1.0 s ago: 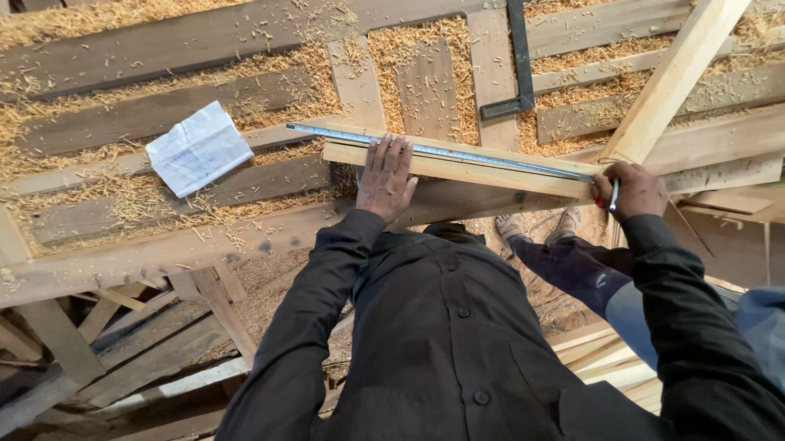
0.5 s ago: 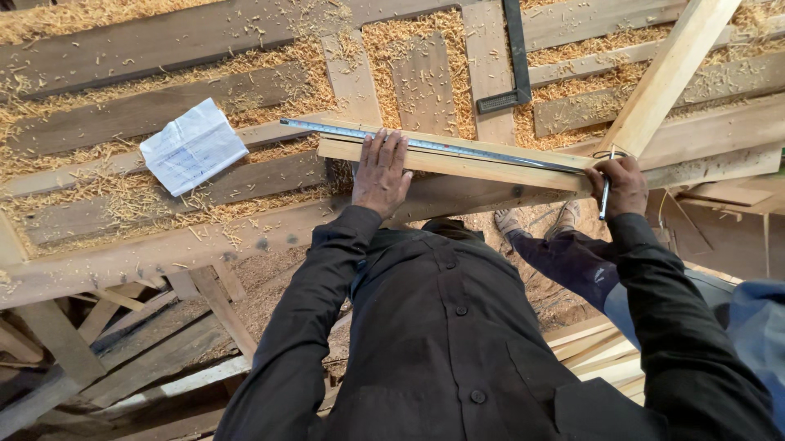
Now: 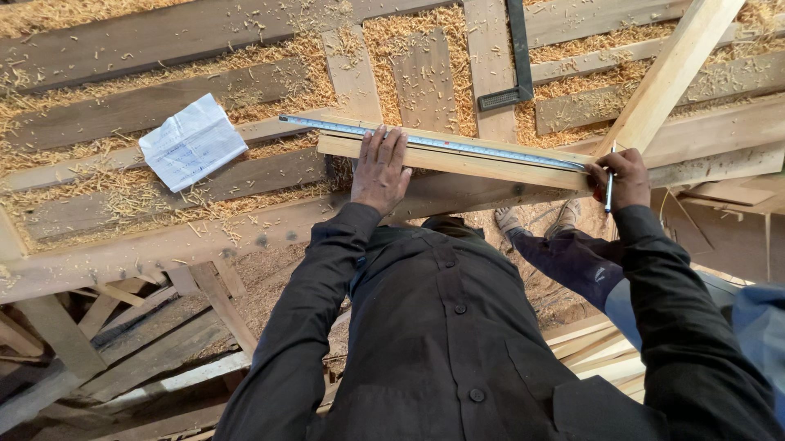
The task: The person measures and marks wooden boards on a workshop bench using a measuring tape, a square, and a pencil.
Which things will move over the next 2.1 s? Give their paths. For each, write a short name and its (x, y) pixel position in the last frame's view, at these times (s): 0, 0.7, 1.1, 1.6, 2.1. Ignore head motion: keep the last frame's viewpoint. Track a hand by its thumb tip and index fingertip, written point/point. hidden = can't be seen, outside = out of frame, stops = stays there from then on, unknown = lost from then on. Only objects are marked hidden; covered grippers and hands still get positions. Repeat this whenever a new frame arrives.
measuring tape: (442, 145) (426, 154) (431, 158) (438, 157) (441, 158)
pencil: (610, 191) (586, 188) (580, 188) (573, 194) (586, 201)
left hand: (410, 173)/(402, 134) (397, 184)/(392, 145) (425, 186)/(423, 146) (531, 214)/(547, 178) (535, 215)/(546, 180)
right hand: (588, 167)/(598, 169) (566, 177)/(583, 175) (564, 178)/(582, 176) (559, 184)/(576, 181) (579, 177)/(576, 165)

